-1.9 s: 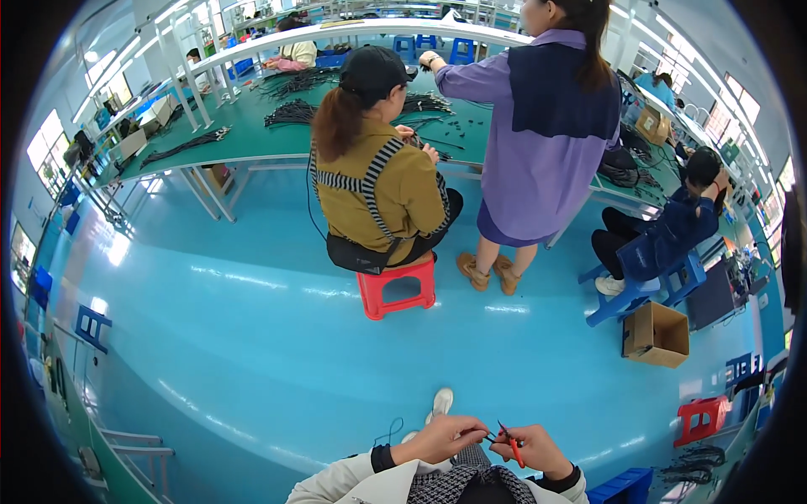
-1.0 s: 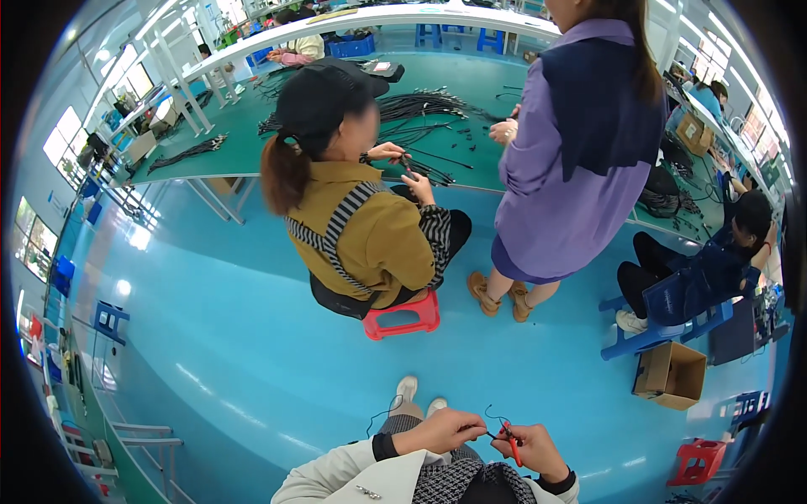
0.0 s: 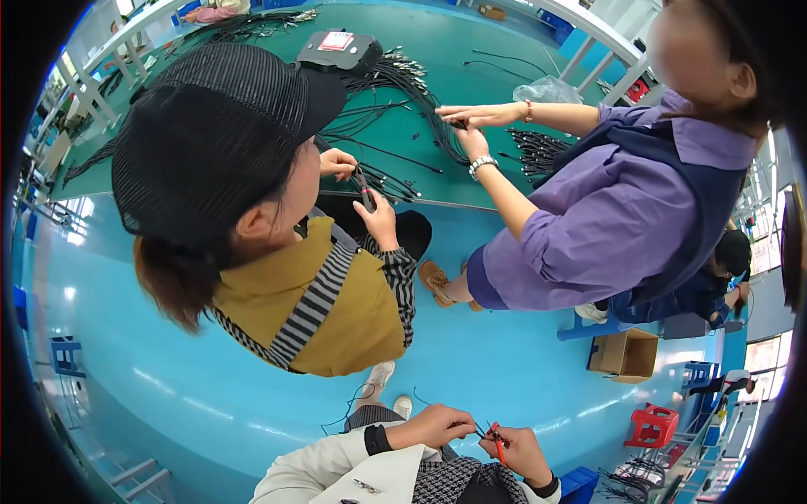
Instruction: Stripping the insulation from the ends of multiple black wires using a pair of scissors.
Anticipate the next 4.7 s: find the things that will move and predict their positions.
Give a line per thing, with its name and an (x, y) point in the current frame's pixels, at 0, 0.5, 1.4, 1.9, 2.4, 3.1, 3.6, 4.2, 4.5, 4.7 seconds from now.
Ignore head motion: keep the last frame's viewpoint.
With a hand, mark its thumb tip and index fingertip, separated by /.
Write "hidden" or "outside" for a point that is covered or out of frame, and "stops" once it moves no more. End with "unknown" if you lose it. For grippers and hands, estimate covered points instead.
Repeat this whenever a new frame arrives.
red-handled scissors: (498, 444) (492, 431) (496, 430) (502, 445) (512, 451) (511, 447) (509, 444) (491, 402) (465, 368) (453, 360)
short black wire with metal tip: (483, 433) (474, 397) (482, 420) (486, 422) (498, 444) (497, 440) (492, 431) (476, 419) (442, 383) hidden
left hand: (472, 430)/(473, 430) (464, 414)/(466, 415) (471, 416)/(472, 416) (483, 432)/(481, 432) (493, 442)/(489, 443) (489, 438)/(485, 438) (487, 434)/(483, 436) (472, 404)/(470, 414) (454, 355)/(458, 370) (443, 342)/(448, 355)
right hand: (481, 446)/(485, 441) (475, 431)/(481, 432) (483, 431)/(487, 429) (488, 449)/(492, 442) (497, 455)/(503, 451) (496, 453)/(501, 447) (496, 445)/(500, 443) (472, 411)/(473, 406) (456, 379)/(450, 373) (514, 274)/(509, 278)

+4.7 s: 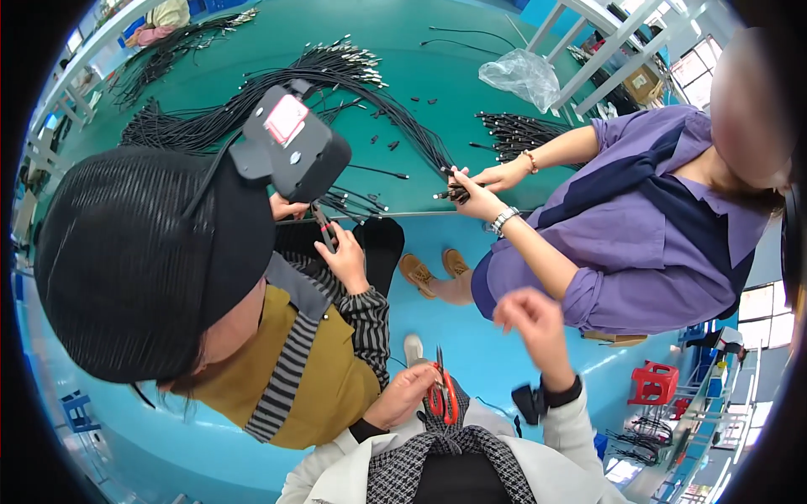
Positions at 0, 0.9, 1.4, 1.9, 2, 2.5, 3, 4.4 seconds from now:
red-handled scissors: (443, 392) (445, 339) (457, 330) (461, 326) (464, 324) (468, 314) (473, 318) hidden
long black cable with silver connector: hidden (449, 152) (443, 146) (453, 142) (451, 145) (443, 140) (421, 119) (404, 171)
left hand: (430, 376)/(438, 388) (441, 330)/(451, 339) (443, 320)/(454, 329) (449, 316)/(460, 325) (450, 315)/(461, 324) (466, 308)/(478, 311) (463, 309)/(475, 313) unknown
right hand: (499, 309)/(493, 310) (456, 153)/(453, 159) (450, 146)/(451, 151) (455, 145)/(457, 147) (456, 146)/(458, 149) (448, 140)/(451, 142) (425, 120)/(430, 121) (406, 171)/(409, 173)

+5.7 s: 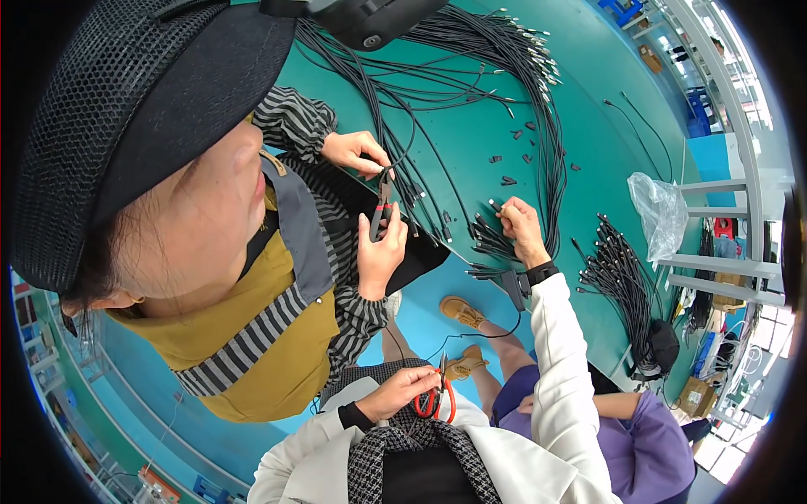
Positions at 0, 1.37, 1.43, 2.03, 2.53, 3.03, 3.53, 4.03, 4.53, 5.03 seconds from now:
long black cable with silver connector: (499, 209) (488, 236) (490, 238) (518, 224) (501, 221) (500, 216) (499, 218) (496, 219) hidden hidden
right hand: (504, 209)/(504, 215) (495, 245)/(497, 240) (497, 244)/(499, 239) (520, 228)/(522, 229) (506, 221)/(506, 227) (505, 220)/(503, 223) (503, 220)/(504, 224) (504, 222)/(497, 225) (527, 234)/(524, 227) (508, 297)/(502, 296)

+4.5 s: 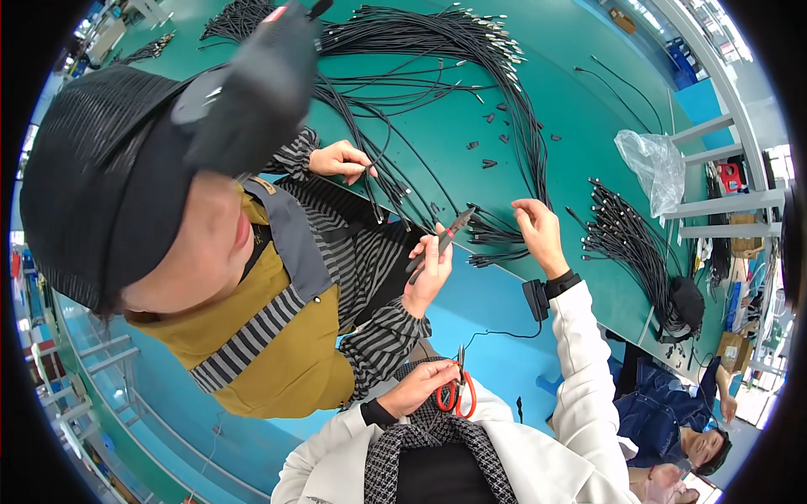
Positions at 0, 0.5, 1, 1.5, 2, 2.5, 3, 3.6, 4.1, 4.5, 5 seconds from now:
red-handled scissors: (458, 387) (459, 388) (442, 378) (419, 419) (436, 437) (466, 448) (465, 446) (455, 366) (466, 366) (494, 426) (482, 451)
left hand: (454, 371)/(465, 379) (455, 369)/(463, 379) (436, 357)/(440, 366) (422, 402)/(416, 411) (447, 426)/(438, 433) (473, 435)/(461, 441) (468, 436)/(455, 443) (456, 355)/(457, 361) (464, 356)/(469, 361) (496, 413)/(489, 421) (492, 442)/(487, 450)
right hand: (517, 211)/(514, 205) (510, 277)/(504, 277) (466, 351)/(456, 352) (428, 424)/(421, 411) (428, 447)/(422, 432) (468, 457)/(450, 450) (490, 457)/(485, 446) (556, 498)/(553, 489) outside/(552, 498) (551, 469)/(546, 464) (490, 450)/(482, 436)

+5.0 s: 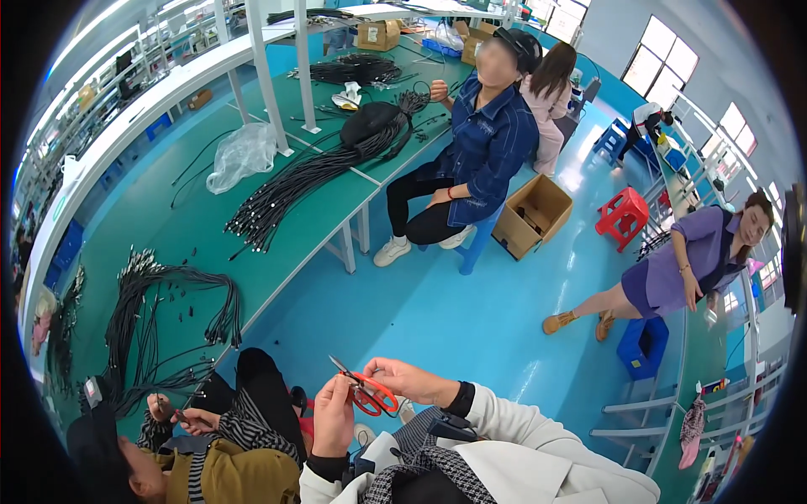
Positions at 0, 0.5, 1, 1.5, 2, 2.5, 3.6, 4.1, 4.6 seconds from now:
red-handled scissors: (366, 389) (397, 366) (365, 389) (371, 406) (360, 444) (350, 449) (385, 435) (484, 385) (538, 349)
short black wire with metal tip: (358, 387) (369, 386) (340, 408) (351, 421) (338, 450) (345, 466) (298, 454) (321, 427) (343, 401)
left hand: (341, 380)/(355, 386) (336, 381)/(355, 380) (317, 407)/(342, 412) (317, 418)/(339, 429) (313, 445)/(332, 453) (322, 452)/(341, 461) (263, 447)/(280, 454) (256, 425)/(271, 433) (287, 390)/(301, 401)
right hand: (369, 381)/(359, 383) (381, 378)/(383, 371) (356, 406)/(357, 391) (354, 415)/(355, 405) (350, 451)/(350, 441) (341, 459)/(344, 452) (376, 447)/(380, 438) (471, 392)/(473, 393) (529, 346)/(527, 354)

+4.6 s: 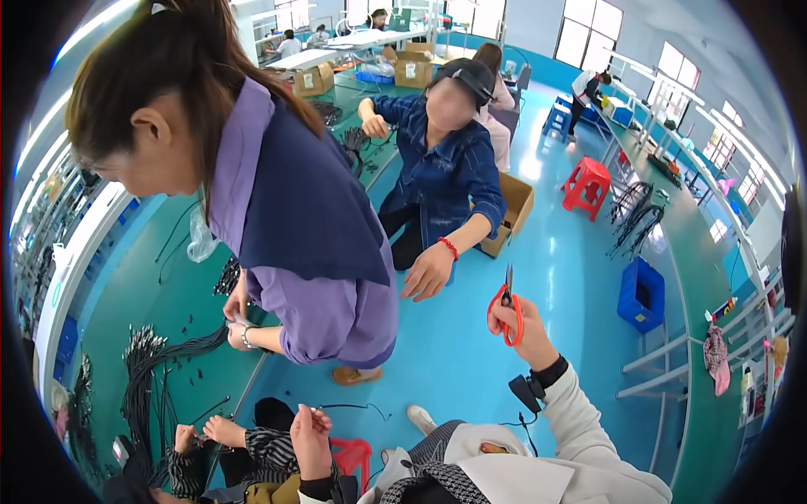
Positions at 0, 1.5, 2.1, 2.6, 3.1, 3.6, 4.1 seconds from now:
red-handled scissors: (507, 309) (418, 394) (379, 410) (355, 417) (360, 411) (367, 401) (354, 413)
short black wire with metal tip: (352, 406) (375, 422) (364, 429) (351, 437) (344, 425) (351, 426) (339, 430)
left hand: (299, 406)/(314, 414) (348, 410)/(367, 424) (330, 418)/(353, 429) (325, 416)/(342, 430) (346, 433)/(351, 428) (348, 436)/(352, 429) (339, 437)/(347, 430)
right hand: (498, 308)/(499, 317) (402, 401)/(403, 393) (364, 423)/(363, 417) (345, 427)/(344, 423) (346, 419)/(350, 415) (352, 412)/(353, 411) (347, 421)/(345, 415)

